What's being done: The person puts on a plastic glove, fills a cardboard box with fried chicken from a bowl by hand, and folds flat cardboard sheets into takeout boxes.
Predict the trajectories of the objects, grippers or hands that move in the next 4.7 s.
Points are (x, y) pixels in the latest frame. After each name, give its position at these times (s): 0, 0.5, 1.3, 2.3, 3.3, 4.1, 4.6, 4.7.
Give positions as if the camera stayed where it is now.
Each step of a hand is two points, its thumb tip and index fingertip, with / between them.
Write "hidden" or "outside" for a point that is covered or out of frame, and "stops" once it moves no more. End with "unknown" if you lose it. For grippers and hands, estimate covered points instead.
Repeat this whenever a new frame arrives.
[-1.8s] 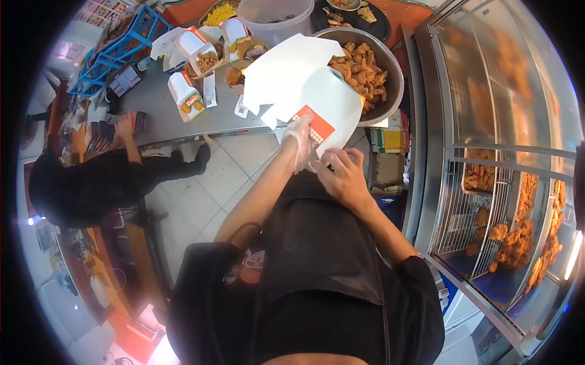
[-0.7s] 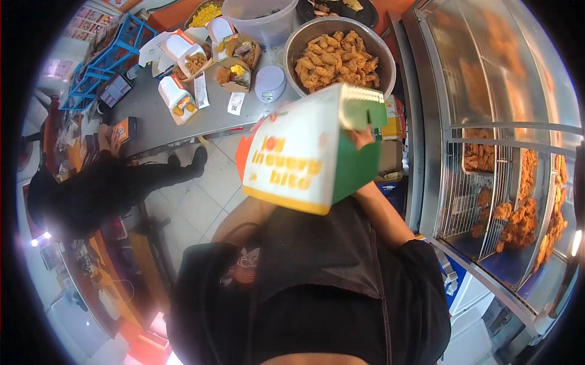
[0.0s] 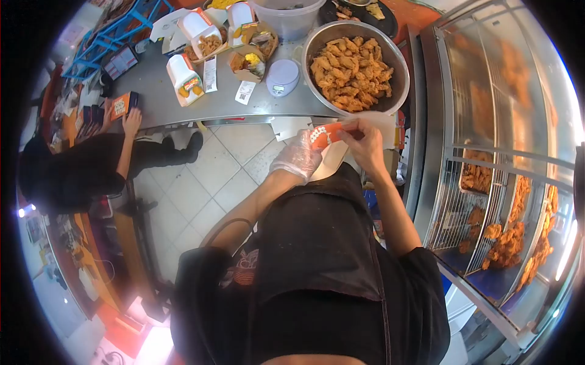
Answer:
printed cardboard takeout box: (336, 139) (318, 142) (305, 132) (371, 78) (400, 69) (385, 58) (410, 61) (407, 61)
fried chicken pieces: hidden hidden hidden hidden (351, 59) (374, 62) (393, 61) (390, 61)
left hand: (317, 149)/(306, 137) (325, 162)/(300, 114) (283, 139)/(282, 119) (378, 111)/(358, 72) (354, 66)/(345, 58) (382, 43)/(364, 38) (345, 72)/(338, 61) (343, 71)/(336, 62)
right hand: (341, 133)/(342, 128) (325, 126)/(316, 124) (293, 149)/(299, 140) (387, 103)/(360, 102) (411, 87)/(416, 86) (400, 76)/(404, 74) (424, 82)/(427, 81) (421, 83)/(425, 82)

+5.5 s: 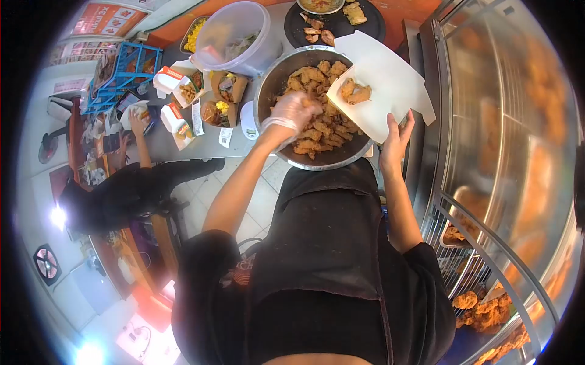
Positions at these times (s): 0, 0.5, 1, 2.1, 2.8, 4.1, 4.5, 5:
printed cardboard takeout box: (378, 88) (381, 88) (375, 86) (376, 86) (374, 90) (373, 89) (362, 92) (340, 88)
fried chicken pieces: (355, 92) (357, 95) (351, 94) (354, 95) (355, 100) (357, 103) (348, 105) (331, 101)
left hand: (317, 111)/(308, 109) (291, 75)/(280, 78) (297, 102)/(287, 102) (316, 104)/(302, 101) (286, 89)/(282, 87) (281, 97)/(286, 88) (295, 91)/(290, 88) (299, 91)/(288, 87)
right hand: (390, 116)/(406, 109) (397, 119)/(408, 110) (391, 116)/(404, 108) (391, 119)/(405, 109) (394, 123)/(403, 112) (396, 122)/(405, 111) (390, 120)/(395, 109) (375, 111)/(378, 101)

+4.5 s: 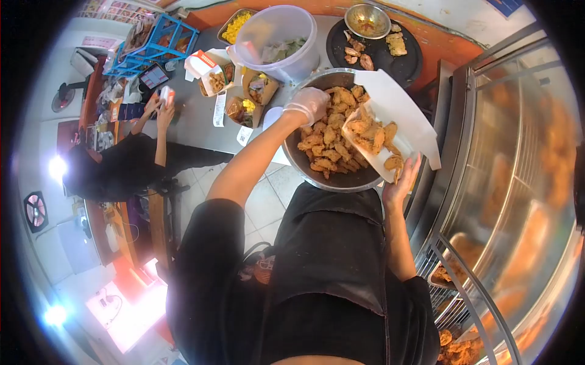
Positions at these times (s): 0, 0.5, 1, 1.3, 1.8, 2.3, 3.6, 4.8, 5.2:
printed cardboard takeout box: (388, 126) (370, 117) (357, 108) (384, 47) (369, 41) hidden hidden hidden hidden
printed cardboard takeout box: hidden hidden hidden hidden hidden hidden (290, 146) (282, 170) (284, 180)
fried chicken pieces: (373, 135) (358, 128) (340, 125) (373, 60) (365, 53) hidden hidden hidden hidden
left hand: (324, 108)/(320, 104) (333, 114)/(323, 107) (272, 127)/(262, 123) (266, 150)/(260, 143) (269, 173)/(267, 177) (286, 177)/(291, 179) (288, 152)/(293, 154) (280, 178)/(281, 173) (280, 195)/(276, 192)
right hand: (409, 159)/(415, 149) (397, 148)/(402, 137) (382, 139)/(377, 127) (413, 68)/(400, 63) (386, 43)/(391, 53) (253, 216)/(253, 211) (301, 152)/(299, 145) (290, 181)/(288, 173) (299, 179)/(306, 167)

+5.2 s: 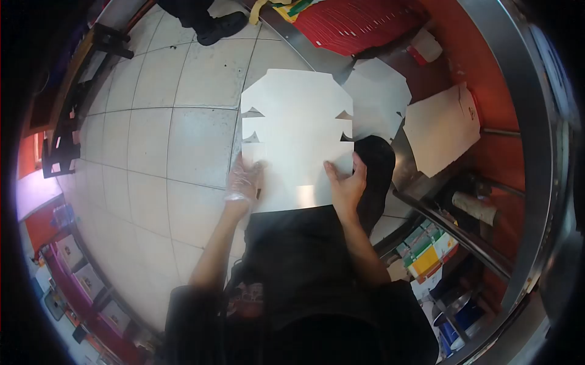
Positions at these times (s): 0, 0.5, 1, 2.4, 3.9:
printed cardboard takeout box: (297, 141) (305, 139) (311, 140) (322, 136) (334, 164)
left hand: (264, 165)/(257, 151) (318, 170)/(301, 138) (325, 150)/(323, 148) (349, 183)/(350, 177) (312, 136)/(297, 126)
right hand: (328, 165)/(357, 152) (336, 170)/(353, 157) (339, 184)/(360, 159) (358, 204)/(365, 194) (376, 186)/(391, 166)

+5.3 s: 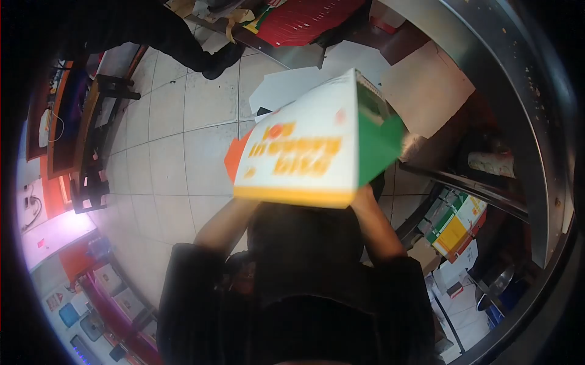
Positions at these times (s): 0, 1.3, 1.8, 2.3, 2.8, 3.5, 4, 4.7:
printed cardboard takeout box: (311, 148) (348, 145) (361, 153) (371, 77) (423, 78) stops
printed cardboard takeout box: (282, 91) (282, 91) (282, 91) (282, 91) (305, 130) (300, 131) (296, 126) (275, 142)
left hand: (302, 149)/(301, 139) (346, 181)/(339, 117) (366, 159)/(355, 117) (354, 91)/(311, 65) (270, 145)/(266, 139) (284, 146)/(254, 129) (301, 155)/(287, 135) (313, 154)/(308, 141)
right hand: (330, 142)/(332, 128) (360, 123)/(347, 121) (341, 147)/(352, 128) (394, 123)/(381, 131) (359, 121)/(373, 115) (331, 146)/(353, 135) (342, 147)/(347, 136) (318, 157)/(315, 151)

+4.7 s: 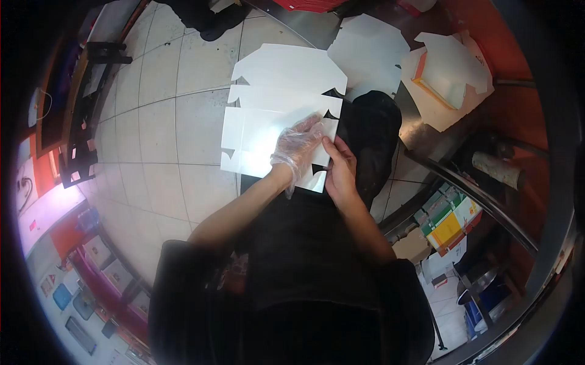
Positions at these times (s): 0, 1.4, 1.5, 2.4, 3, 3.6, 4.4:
printed cardboard takeout box: (282, 117) (296, 115) (296, 110) (296, 111) (292, 127) (313, 113) (308, 120)
left hand: (323, 135)/(317, 118) (301, 113)/(308, 115) (313, 113)/(319, 115) (336, 152)/(336, 151) (333, 149)/(338, 143) (329, 161)/(338, 152) (285, 109)/(281, 103)
right hand: (328, 139)/(324, 130) (369, 149)/(373, 140) (330, 170)/(351, 147) (333, 166)/(342, 143) (345, 136)/(348, 131) (347, 142)/(354, 146) (363, 130)/(374, 109)

